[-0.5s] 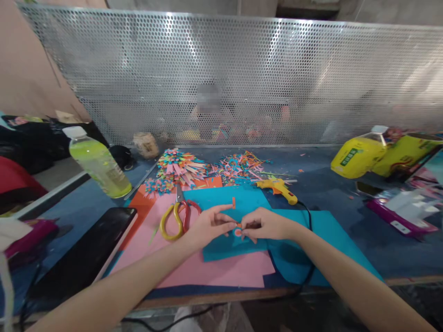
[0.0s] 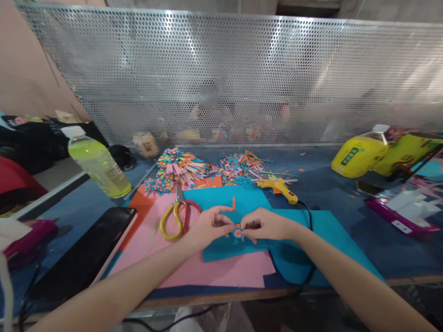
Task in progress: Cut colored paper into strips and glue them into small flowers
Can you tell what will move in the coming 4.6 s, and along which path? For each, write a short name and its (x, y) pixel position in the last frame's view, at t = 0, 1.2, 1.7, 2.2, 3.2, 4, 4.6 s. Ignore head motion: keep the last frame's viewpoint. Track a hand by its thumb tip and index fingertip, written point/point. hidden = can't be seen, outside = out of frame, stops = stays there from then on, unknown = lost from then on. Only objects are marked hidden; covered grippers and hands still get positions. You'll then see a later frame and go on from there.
pink paper rectangle: hidden hidden hidden hidden hidden (214, 184) (203, 175)
small orange paper flower: (238, 231) (240, 227) (240, 225) (240, 221) stops
left hand: (238, 228)/(234, 212) (203, 211)/(203, 203) (166, 196)/(169, 190) (166, 231)/(174, 222) (166, 236)/(177, 220) (196, 189)/(196, 188) (193, 184)/(189, 179)
right hand: (241, 236)/(245, 242) (243, 228)/(255, 234) (245, 227)/(250, 232) (244, 222)/(252, 225) (243, 220)/(249, 226) (246, 215)/(248, 220) (216, 215)/(213, 210)

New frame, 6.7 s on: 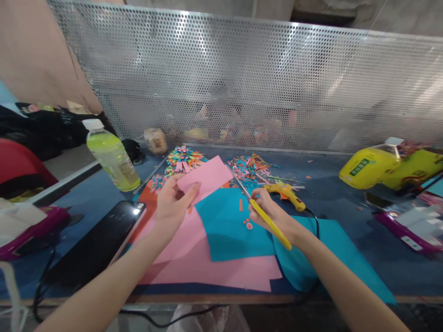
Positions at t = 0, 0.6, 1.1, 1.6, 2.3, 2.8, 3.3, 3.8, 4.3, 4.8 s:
scissors with yellow and red handles: (256, 206) (257, 206) (257, 205) (257, 205) (255, 206) (255, 206) (256, 205) (263, 197) (262, 203) (266, 201)
pink paper rectangle: (206, 179) (203, 177) (208, 180) (208, 181) (209, 183) (211, 184) (215, 188) (210, 202) (210, 234) (210, 234)
left hand: (200, 185)/(192, 179) (198, 182)/(190, 177) (202, 185)/(194, 179) (203, 187)/(195, 178) (205, 188)/(197, 181) (206, 189)/(198, 182) (211, 192)/(202, 185) (206, 202)/(204, 200) (215, 203)/(217, 192) (214, 196)/(216, 195)
right hand: (245, 214)/(252, 203) (248, 214)/(251, 205) (247, 215)/(253, 203) (246, 214)/(254, 204) (243, 213)/(254, 203) (244, 208)/(255, 202) (244, 209)/(255, 202) (252, 203)/(262, 198) (255, 206)/(263, 199) (259, 204)/(268, 199)

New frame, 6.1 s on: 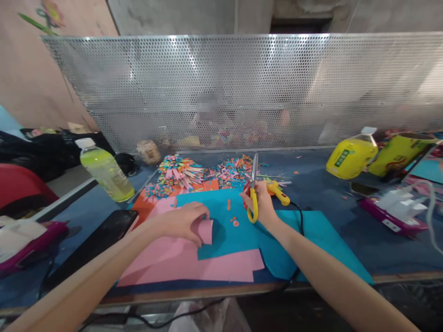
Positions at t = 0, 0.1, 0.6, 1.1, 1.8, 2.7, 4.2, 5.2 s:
scissors with yellow and red handles: (253, 191) (255, 191) (248, 201) (248, 202) (248, 205) (248, 207) stops
pink paper rectangle: (201, 230) (203, 220) (203, 207) (202, 213) (200, 197) (202, 199) (203, 202) (203, 203)
left hand: (204, 246)/(209, 221) (209, 234)/(204, 216) (208, 205)/(204, 196) (197, 209)/(198, 206) (200, 197)/(195, 203) (201, 199)/(195, 206) (202, 203)/(192, 210) (204, 206)/(193, 211)
right hand: (241, 197)/(251, 190) (240, 195)/(248, 190) (240, 206)/(245, 199) (239, 205)/(243, 196) (241, 210)/(249, 206) (240, 212)/(250, 211) (240, 215)/(253, 212) (241, 217)/(253, 213)

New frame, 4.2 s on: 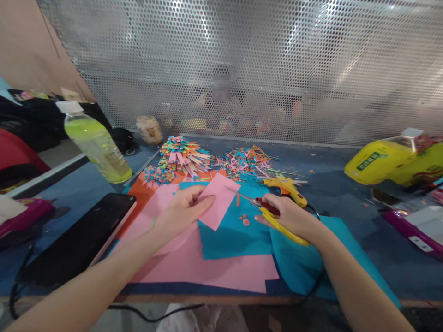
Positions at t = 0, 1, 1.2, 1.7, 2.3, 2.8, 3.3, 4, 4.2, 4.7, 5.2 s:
scissors with yellow and red handles: (265, 210) (264, 211) (265, 211) (262, 212) (259, 214) (260, 209) (264, 200) (272, 197) (271, 202) (260, 214) (268, 208)
pink paper rectangle: (217, 200) (222, 206) (222, 206) (224, 212) (223, 222) (206, 208) (197, 205) stops
small pink paper strip: hidden hidden hidden (232, 188) (235, 193) (230, 210) (233, 207) (243, 209) (247, 211) stops
left hand: (212, 198)/(200, 206) (214, 202)/(200, 207) (214, 202)/(200, 207) (219, 205)/(217, 208) (218, 211)/(206, 217) (200, 203)/(199, 189) (228, 211)/(233, 206) (238, 210)/(233, 209) (240, 213)/(238, 209) (245, 218)/(246, 201) (245, 214)/(242, 194)
right hand: (255, 216)/(269, 213) (256, 219)/(269, 215) (258, 219)/(270, 216) (255, 221)/(267, 217) (253, 222)/(267, 218) (254, 215)/(267, 213) (255, 207)/(269, 206) (250, 209)/(260, 200) (250, 212)/(261, 202) (244, 216)/(257, 204) (247, 215)/(259, 202)

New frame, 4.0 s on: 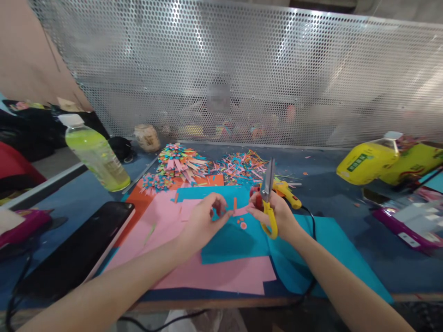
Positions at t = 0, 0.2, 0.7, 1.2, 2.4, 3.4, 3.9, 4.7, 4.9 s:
scissors with yellow and red handles: (266, 200) (265, 205) (255, 216) (262, 210) (260, 206) (260, 206) (256, 212) stops
left hand: (235, 213)/(230, 212) (236, 216)/(235, 212) (241, 221)/(242, 204) (241, 216)/(238, 197) (241, 220)/(242, 216) (240, 217)/(238, 219) (238, 214)/(236, 217) (236, 215)/(236, 217) (235, 213)/(236, 216)
right hand: (246, 212)/(255, 203) (246, 215)/(256, 205) (240, 219)/(253, 206) (243, 217)/(254, 205) (242, 219)/(251, 207) (242, 220)/(249, 208) (238, 223)/(248, 208) stops

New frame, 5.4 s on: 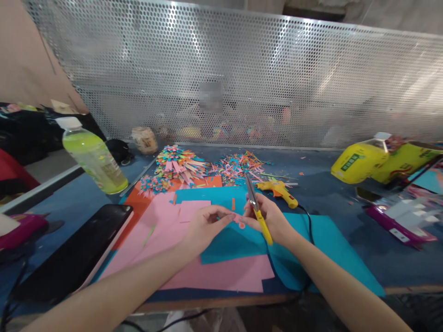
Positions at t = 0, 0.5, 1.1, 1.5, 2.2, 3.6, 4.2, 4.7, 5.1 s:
scissors with yellow and red handles: (256, 208) (257, 208) (258, 208) (260, 206) (256, 209) (250, 218) stops
small pink paper strip: (237, 219) (237, 218) (234, 212) (237, 216) (238, 219) (216, 191) (220, 194) stops
left hand: (234, 215)/(235, 217) (235, 215)/(235, 217) (232, 212)/(229, 214) (236, 218)/(233, 216) (235, 220)/(233, 218) (216, 196)/(217, 196) (221, 199)/(219, 200) stops
right hand: (238, 224)/(249, 208) (237, 223)/(249, 208) (240, 222)/(247, 210) (240, 221)/(251, 207) (240, 225)/(251, 209) (237, 224)/(249, 218) (238, 225)/(247, 221) stops

